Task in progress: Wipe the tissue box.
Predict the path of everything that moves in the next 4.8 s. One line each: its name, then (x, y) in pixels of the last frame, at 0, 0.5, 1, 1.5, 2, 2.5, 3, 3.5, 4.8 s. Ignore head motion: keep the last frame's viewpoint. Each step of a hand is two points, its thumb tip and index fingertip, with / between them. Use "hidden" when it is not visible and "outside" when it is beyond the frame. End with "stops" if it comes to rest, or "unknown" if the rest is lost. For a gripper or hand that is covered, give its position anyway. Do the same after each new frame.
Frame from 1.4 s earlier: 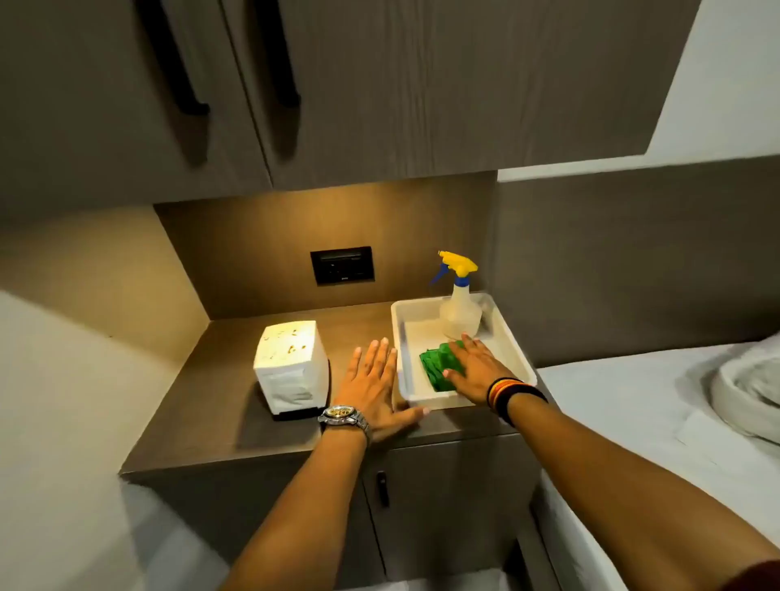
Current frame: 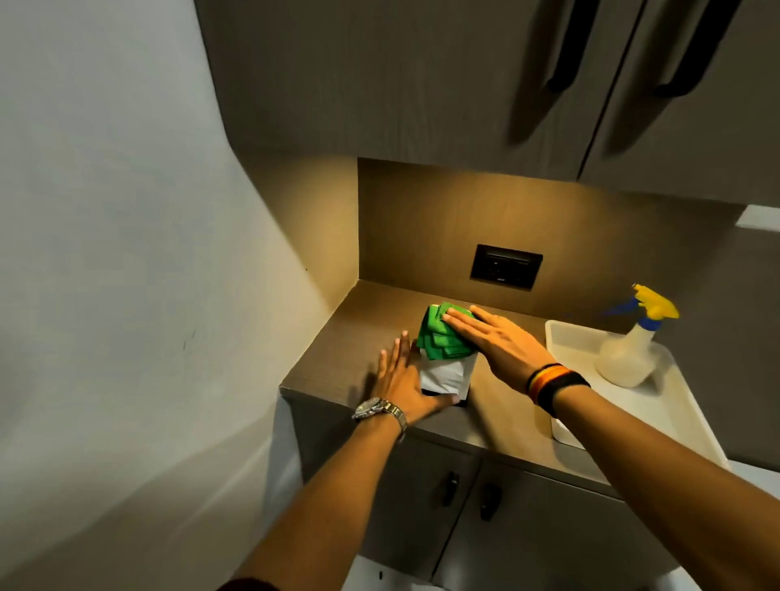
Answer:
green rag: (444, 331) (464, 341) (471, 334) (464, 336) (461, 323) (478, 331) (482, 340) (461, 330) (492, 369)
left hand: (457, 394)/(416, 333) (501, 405)/(436, 357) (489, 381)/(428, 331) (490, 372)/(429, 328) (488, 384)/(430, 327) (487, 385)/(431, 328) (487, 386)/(427, 331) (486, 386)/(427, 328) (479, 331)/(470, 313)
right hand: (490, 345)/(449, 314) (453, 338)/(462, 306) (489, 350)/(464, 317) (450, 350)/(464, 319) (466, 336)/(460, 303) (500, 346)/(473, 315) (509, 358)/(470, 336) (480, 345)/(443, 326) (487, 375)/(510, 347)

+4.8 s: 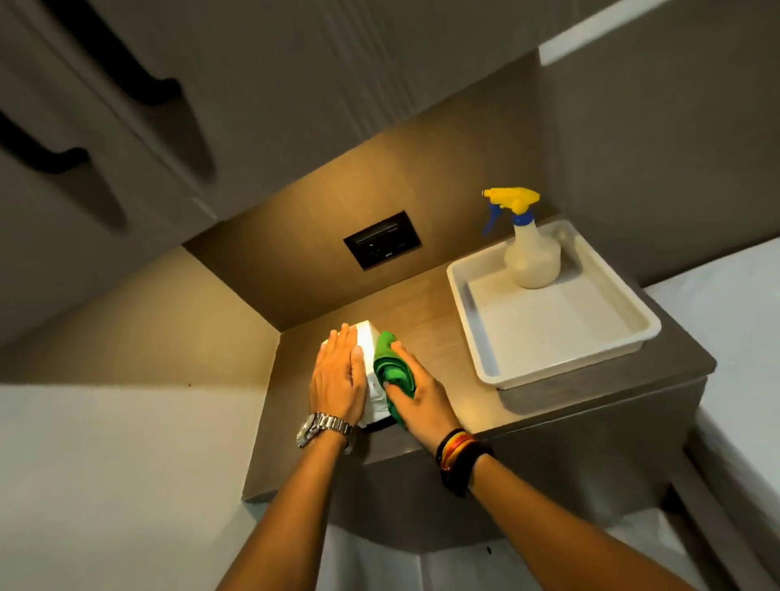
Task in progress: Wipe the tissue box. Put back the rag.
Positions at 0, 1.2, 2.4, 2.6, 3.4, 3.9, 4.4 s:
green rag: (392, 373) (383, 357) (386, 380) (396, 378) (415, 384) (527, 302) (536, 320)
left hand: (357, 347)/(351, 326) (351, 353)/(349, 329) (349, 355)/(349, 327) (349, 354)/(349, 328) (352, 354)/(347, 327) (456, 318)/(443, 286) (471, 338)/(454, 303)
right hand: (387, 385)/(396, 340) (396, 391)/(380, 339) (399, 422)/(384, 364) (406, 414)/(395, 357) (435, 407)/(410, 353) (546, 294)/(509, 278) (504, 341)/(513, 307)

